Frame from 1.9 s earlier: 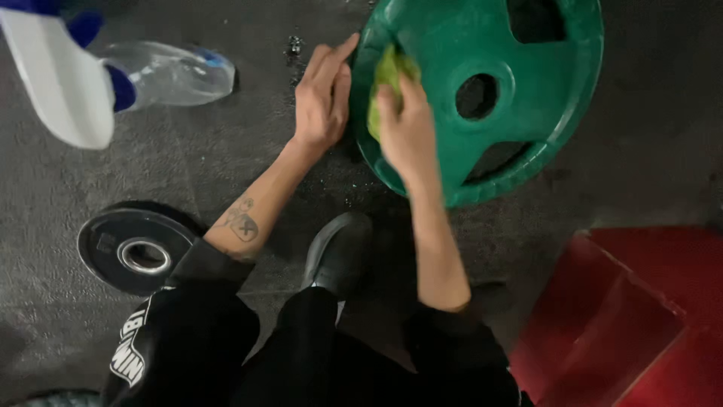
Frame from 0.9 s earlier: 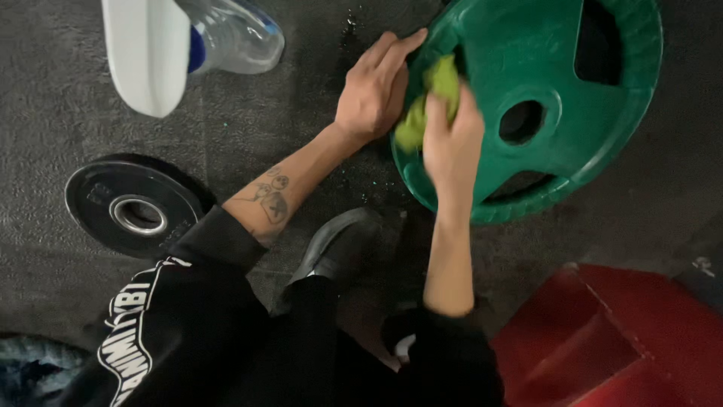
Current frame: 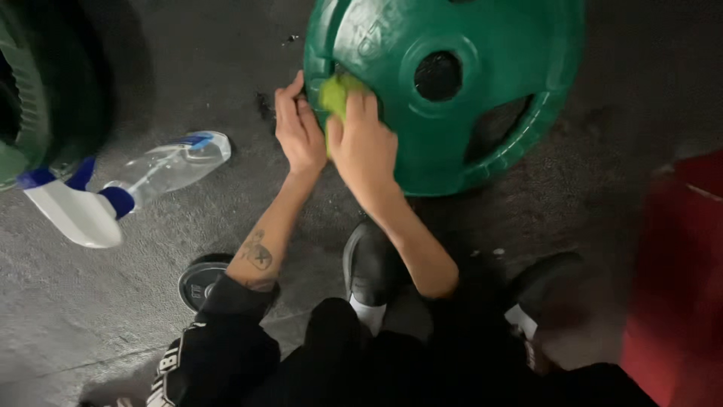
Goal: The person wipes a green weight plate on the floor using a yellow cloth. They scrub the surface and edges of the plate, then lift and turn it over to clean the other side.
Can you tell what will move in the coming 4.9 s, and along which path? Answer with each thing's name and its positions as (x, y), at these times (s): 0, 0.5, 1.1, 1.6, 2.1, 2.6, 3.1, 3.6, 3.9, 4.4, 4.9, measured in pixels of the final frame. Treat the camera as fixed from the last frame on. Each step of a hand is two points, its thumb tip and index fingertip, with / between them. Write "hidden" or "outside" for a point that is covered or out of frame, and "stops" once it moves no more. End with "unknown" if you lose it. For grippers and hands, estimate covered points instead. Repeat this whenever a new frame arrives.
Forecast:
yellow cloth: (339, 99) (345, 106) (350, 133) (348, 129) (344, 118) (347, 133) (345, 125) (337, 116) (340, 125) (330, 111) (325, 92)
left hand: (298, 101)/(301, 77) (300, 102)/(303, 80) (298, 102)/(303, 77) (300, 101)/(304, 80) (298, 102)/(303, 79) (269, 66)/(253, 34) (273, 57)/(247, 26) (272, 57)/(249, 27) (272, 60)/(249, 29) (267, 63)/(249, 30) (269, 68)/(250, 30)
right hand: (336, 116)/(351, 100) (337, 131)/(351, 113) (352, 155)/(360, 136) (344, 151)/(354, 133) (346, 138)/(350, 108) (347, 159)/(354, 129) (346, 147)/(355, 118) (341, 140)/(342, 107) (335, 138)/(346, 107) (331, 132)/(321, 110) (315, 111)/(329, 78)

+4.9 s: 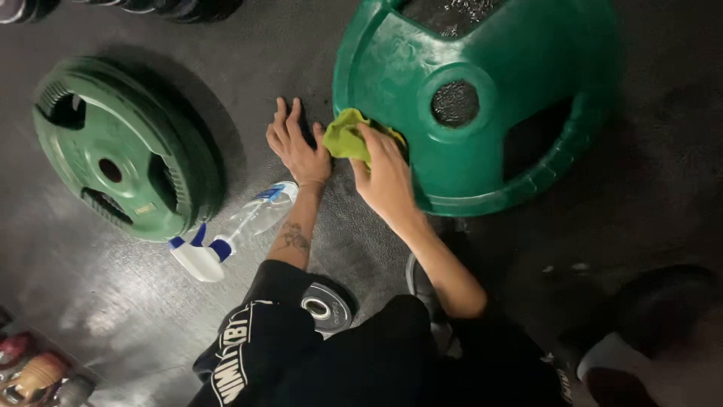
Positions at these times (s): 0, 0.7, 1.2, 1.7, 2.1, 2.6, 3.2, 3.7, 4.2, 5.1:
yellow cloth: (356, 137) (453, 143) (452, 157) (368, 147) (372, 143) (371, 160) (378, 161) (366, 138) (362, 135) (511, 180)
left hand: (318, 124)/(298, 100) (407, 109)/(394, 78) (404, 108)/(389, 72) (319, 127)/(298, 104) (320, 125)/(299, 100) (321, 124)/(300, 100) (322, 126)/(304, 103) stops
right hand: (350, 155)/(358, 125) (430, 167)/(464, 134) (443, 156)/(461, 138) (361, 163)/(375, 139) (363, 156)/(375, 135) (365, 172)/(379, 151) (369, 178)/(382, 156) (360, 149)/(373, 127) (358, 146)/(370, 116) (511, 163)/(522, 148)

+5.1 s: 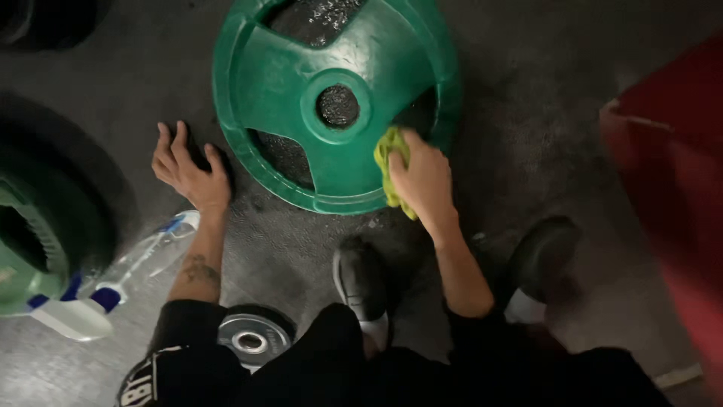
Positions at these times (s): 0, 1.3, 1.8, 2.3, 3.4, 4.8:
yellow cloth: (394, 167) (430, 105) (414, 142) (425, 107) (385, 171) (394, 134)
right hand: (389, 151)/(398, 138) (424, 118)/(437, 101) (416, 143)/(411, 133) (422, 114)/(431, 98) (381, 136)/(379, 141) (419, 101)/(408, 103)

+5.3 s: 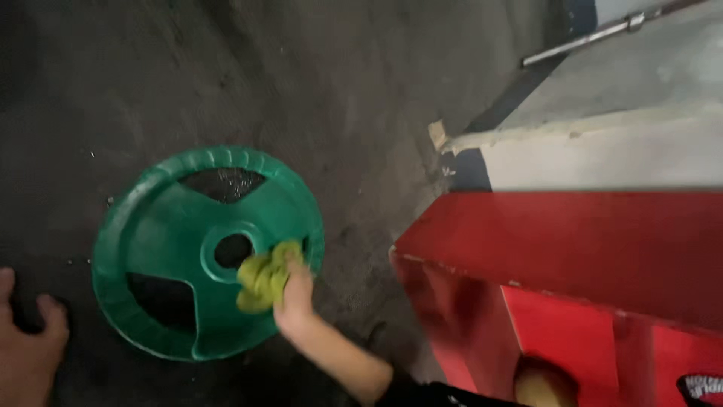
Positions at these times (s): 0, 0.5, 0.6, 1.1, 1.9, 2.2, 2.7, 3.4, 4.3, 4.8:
yellow cloth: (267, 276) (284, 266) (284, 266) (290, 266) (221, 191) (243, 190) (229, 201) (204, 223) (233, 213) (214, 165)
right hand: (289, 255)/(277, 252) (302, 247)/(291, 243) (302, 249)/(294, 253) (302, 250)/(299, 251) (224, 207)/(224, 187) (264, 201)/(238, 191) (239, 217)/(215, 201) (206, 236)/(195, 204) (250, 227)/(218, 215) (215, 199)/(206, 195)

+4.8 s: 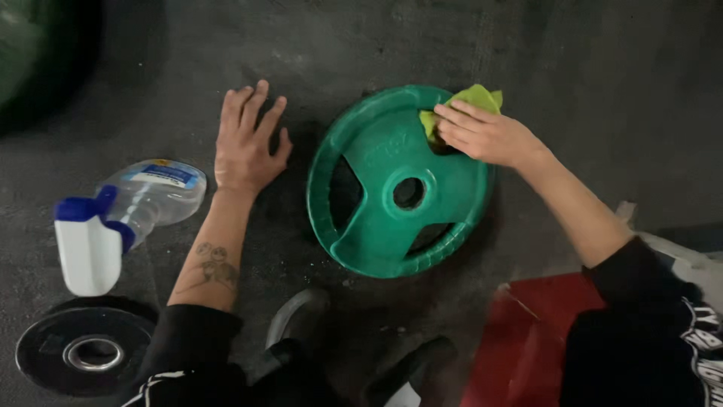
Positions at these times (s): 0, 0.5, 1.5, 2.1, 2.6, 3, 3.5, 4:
yellow cloth: (465, 111) (493, 164) (461, 246) (465, 93) (501, 142) (419, 77) (441, 98) (441, 89)
right hand: (443, 139)/(437, 131) (480, 198)/(487, 169) (463, 246)/(478, 236) (439, 76)/(438, 83) (486, 105)/(489, 113) (354, 98)/(362, 104) (398, 80)/(405, 75) (399, 76)/(397, 86)

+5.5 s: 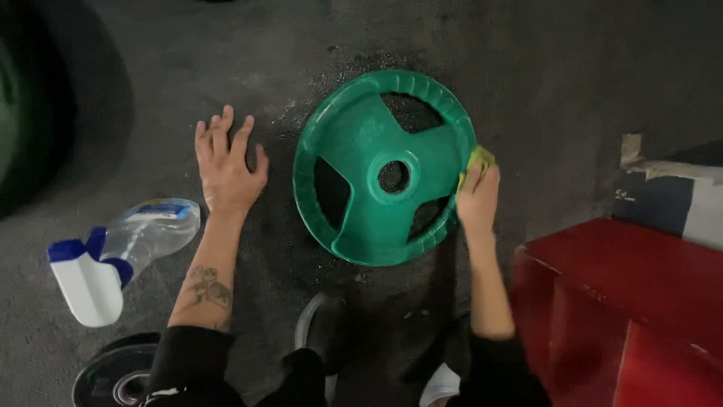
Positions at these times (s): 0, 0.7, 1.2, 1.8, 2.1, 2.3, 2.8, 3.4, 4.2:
yellow cloth: (477, 166) (455, 225) (456, 230) (487, 200) (474, 215) (497, 175) (462, 234) (436, 253) (459, 194)
right hand: (477, 162)/(479, 164) (460, 214)/(469, 214) (472, 208)/(484, 207) (483, 180)/(482, 182) (473, 193)/(476, 197) (499, 148)/(487, 156) (465, 213)/(475, 210) (416, 245)/(435, 245) (421, 173)/(431, 166)

